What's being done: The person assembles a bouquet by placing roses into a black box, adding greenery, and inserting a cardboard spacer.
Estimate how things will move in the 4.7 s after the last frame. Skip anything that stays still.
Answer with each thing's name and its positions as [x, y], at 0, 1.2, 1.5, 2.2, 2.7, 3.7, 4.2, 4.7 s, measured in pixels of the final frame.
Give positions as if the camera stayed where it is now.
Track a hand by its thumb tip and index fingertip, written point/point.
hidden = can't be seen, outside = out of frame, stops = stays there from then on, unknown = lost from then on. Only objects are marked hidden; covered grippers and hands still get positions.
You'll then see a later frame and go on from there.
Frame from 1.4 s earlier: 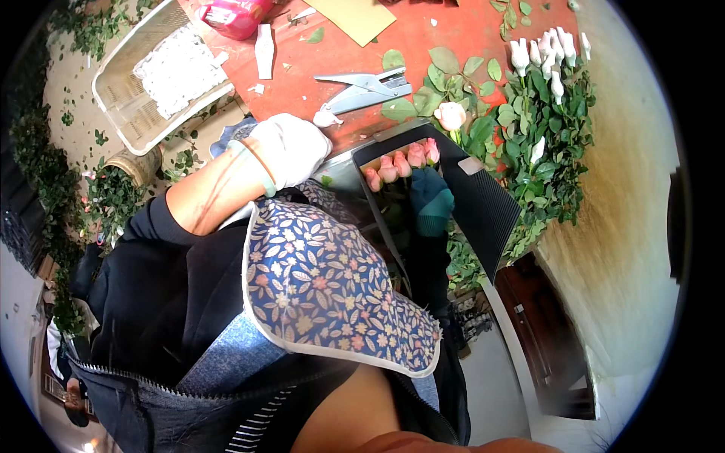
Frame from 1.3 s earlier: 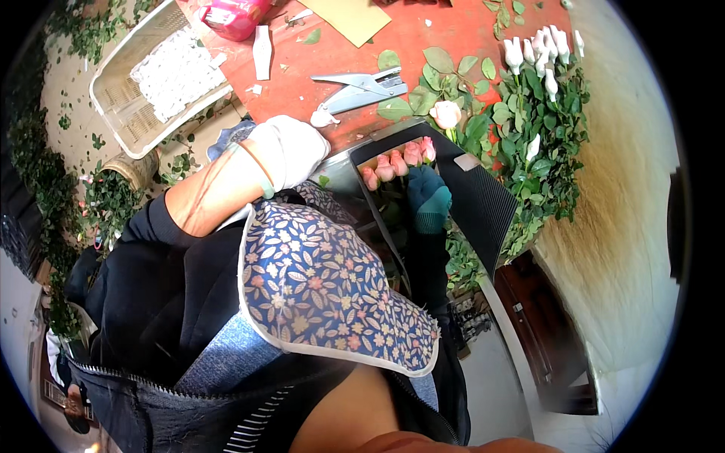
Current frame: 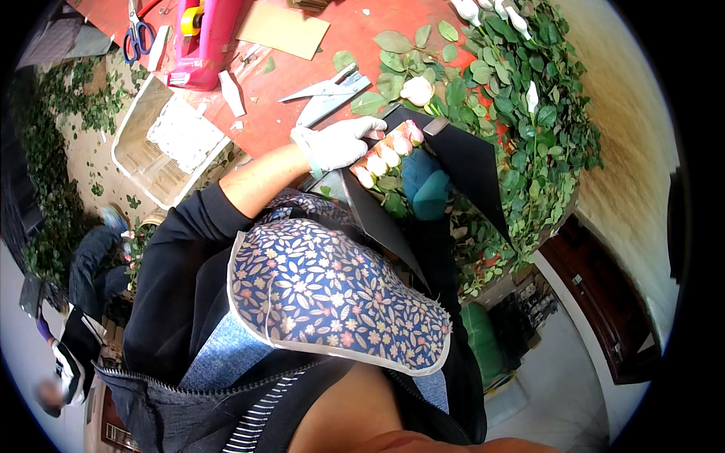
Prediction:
bunch of pink roses: [383, 159] [381, 160] [379, 158] [380, 152] [387, 146] [389, 122] [388, 109] [387, 104]
left hand: [360, 150]/[384, 126] [378, 156]/[403, 135] [377, 148]/[401, 126] [357, 158]/[388, 158] [375, 163]/[396, 150] [232, 220]/[224, 207] [232, 250]/[229, 248] [249, 149]/[255, 137]
right hand: [405, 158]/[409, 154] [403, 161]/[406, 150] [402, 159]/[406, 151] [400, 157]/[405, 158] [401, 158]/[405, 160] [404, 129]/[411, 132] [403, 114]/[411, 120] [400, 113]/[408, 121]

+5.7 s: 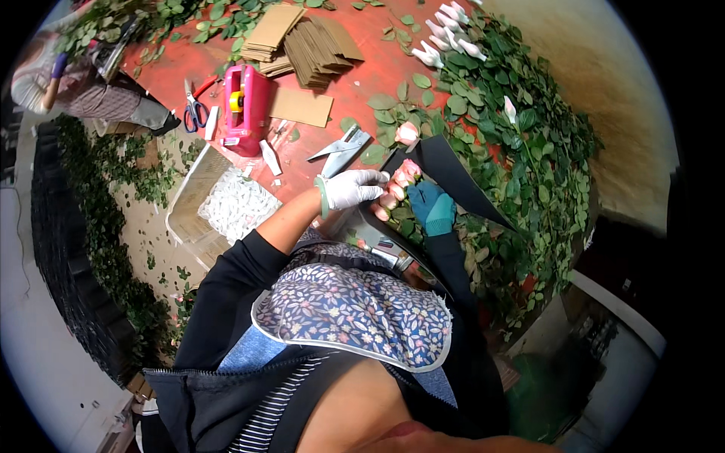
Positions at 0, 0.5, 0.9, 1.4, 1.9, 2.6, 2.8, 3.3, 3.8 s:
left hand: [382, 190]/[388, 179] [386, 196]/[399, 179] [391, 199]/[405, 180] [389, 200]/[406, 182] [298, 237]/[295, 233] [245, 211]/[237, 206] [249, 215]/[240, 210] [241, 212]/[231, 208] [280, 246]/[270, 238]
right hand: [412, 188]/[422, 196] [410, 191]/[420, 198] [414, 195]/[423, 197] [419, 194]/[425, 197] [409, 190]/[421, 197] [411, 187]/[420, 189] [412, 187]/[415, 173] [434, 280]/[436, 249] [445, 354]/[441, 340]

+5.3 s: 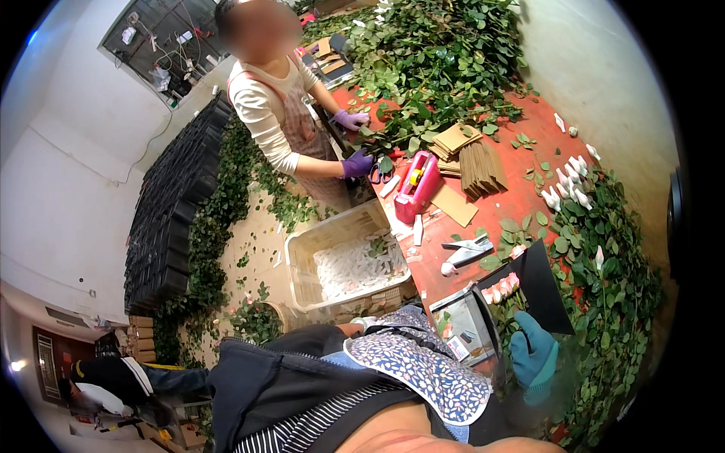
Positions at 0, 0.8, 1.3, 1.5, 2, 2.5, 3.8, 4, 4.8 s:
pink rose: [512, 280] [512, 280] [512, 280] [512, 280] [512, 280] [511, 298] [553, 327] [558, 329] [558, 345]
bunch of pink roses: [496, 291] [496, 291] [496, 291] [496, 291] [490, 310] [479, 306] [479, 305] [482, 306] hidden
left hand: [380, 341]/[373, 335] [383, 341]/[376, 335] [399, 279]/[393, 273] [471, 274]/[481, 273] [471, 316]/[486, 323] [483, 309]/[502, 299] [486, 303]/[497, 302] [489, 304]/[500, 304] [499, 312]/[501, 307]
right hand: [515, 335]/[522, 318] [504, 330]/[509, 313] [518, 327]/[523, 316] [508, 313]/[515, 306] [521, 329]/[517, 324] [504, 330]/[507, 318] [533, 342]/[539, 337] [537, 344]/[542, 338] [548, 353]/[558, 344]

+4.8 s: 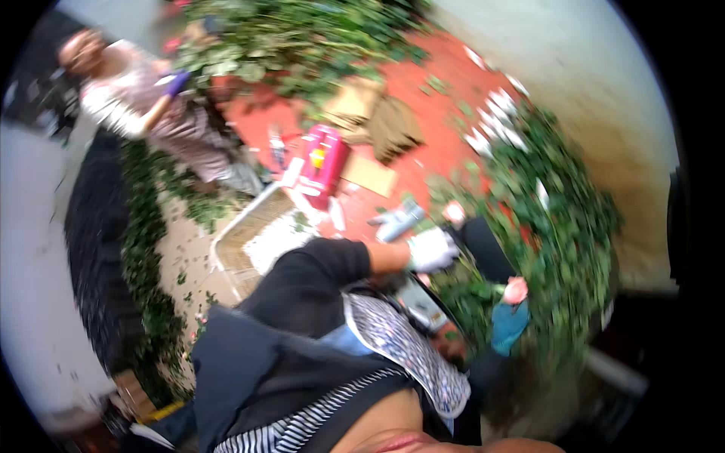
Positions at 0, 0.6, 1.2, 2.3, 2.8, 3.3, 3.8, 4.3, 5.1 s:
pink rose: [515, 291] [440, 173] [321, 58] hidden hidden hidden hidden hidden hidden
pale pink rose: [454, 212] [454, 212] [454, 212] [454, 212] [454, 212] [454, 212] [454, 212] [454, 212] [513, 194]
left hand: [442, 267]/[442, 261] [436, 263]/[440, 260] [445, 267]/[448, 265] [420, 251]/[437, 246] [410, 267]/[424, 266] [420, 274]/[432, 273] [422, 282]/[434, 269] [424, 274]/[439, 268] [432, 273]/[443, 268]
right hand: [507, 290]/[515, 278] [515, 368]/[527, 360] [338, 68]/[317, 54] [461, 295]/[458, 279] [446, 267]/[452, 250] [441, 276]/[442, 270] [457, 270]/[462, 253] [524, 219]/[516, 210] [521, 209]/[512, 195]

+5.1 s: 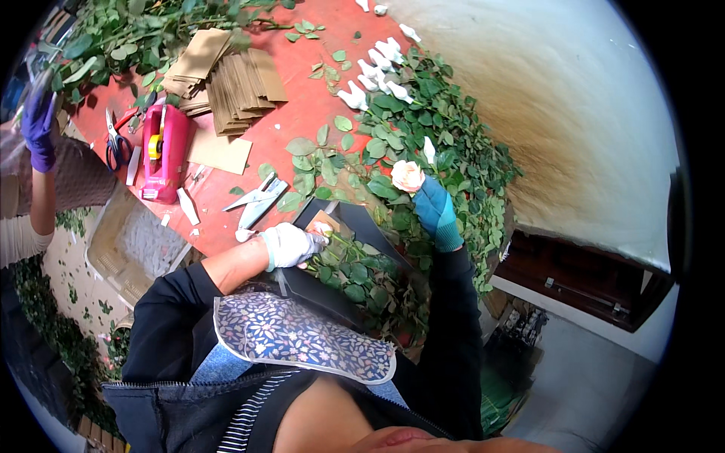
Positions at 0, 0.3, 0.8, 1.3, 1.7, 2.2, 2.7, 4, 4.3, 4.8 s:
pale pink rose: [408, 176] [422, 174] outside hidden hidden hidden hidden hidden hidden hidden
rose with white net sleeve: [428, 149] [428, 149] [428, 149] [428, 149] [428, 149] [429, 144] [538, 161] hidden hidden hidden
bunch of white-sleeved roses: hidden hidden hidden hidden [364, 95] [364, 95] [364, 95] [339, 96] [385, 98] [352, 138]
left hand: [311, 253]/[323, 244] [316, 250]/[324, 243] [311, 251]/[320, 239] [329, 245]/[329, 242] [314, 253]/[328, 241] [297, 249]/[311, 243] [295, 254]/[309, 245] [299, 262]/[308, 247] [306, 259]/[319, 242] [320, 249]/[342, 235]
right hand: [414, 188]/[405, 171] [437, 197]/[426, 174] [388, 23]/outside outside [540, 210]/[541, 191] [432, 192]/[445, 181] [512, 206]/[521, 195] [393, 139]/[391, 123] [431, 149]/[433, 132] [419, 174]/[413, 160]

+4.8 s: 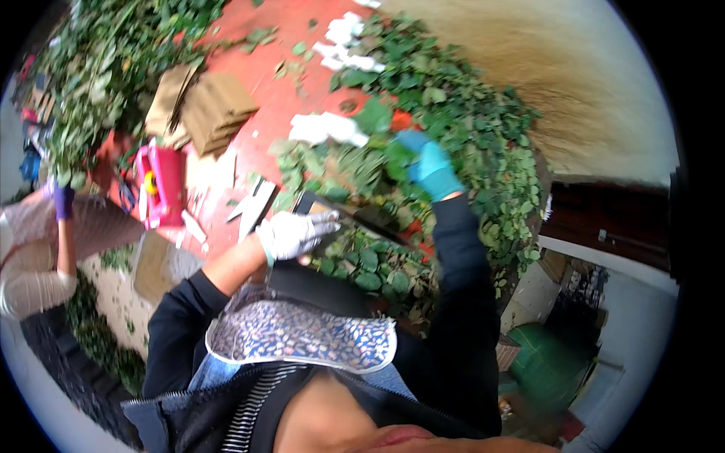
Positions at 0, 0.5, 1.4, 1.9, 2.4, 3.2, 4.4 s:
bunch of white-sleeved roses: [325, 128] [311, 118] stops
rose with white net sleeve: [365, 63] [365, 63] [380, 94] [349, 84] [349, 84] [349, 84] hidden
leafy bunch of white-sleeved roses: [343, 31] [343, 31] [343, 31] [344, 32] [335, 41] [321, 42] [323, 62]
rose with white net sleeve: hidden hidden hidden hidden hidden [353, 18] outside
left hand: [313, 244]/[332, 226] [308, 244]/[315, 232] [318, 243]/[320, 219] [306, 250]/[311, 241] [309, 249]/[313, 241] [301, 262]/[316, 234] [319, 226]/[335, 215]
right hand: [404, 145]/[395, 132] [387, 140]/[379, 112] [395, 133]/[397, 125] [439, 56]/[448, 48] [440, 75]/[442, 71] [442, 89]/[442, 78] [505, 86]/[499, 78]

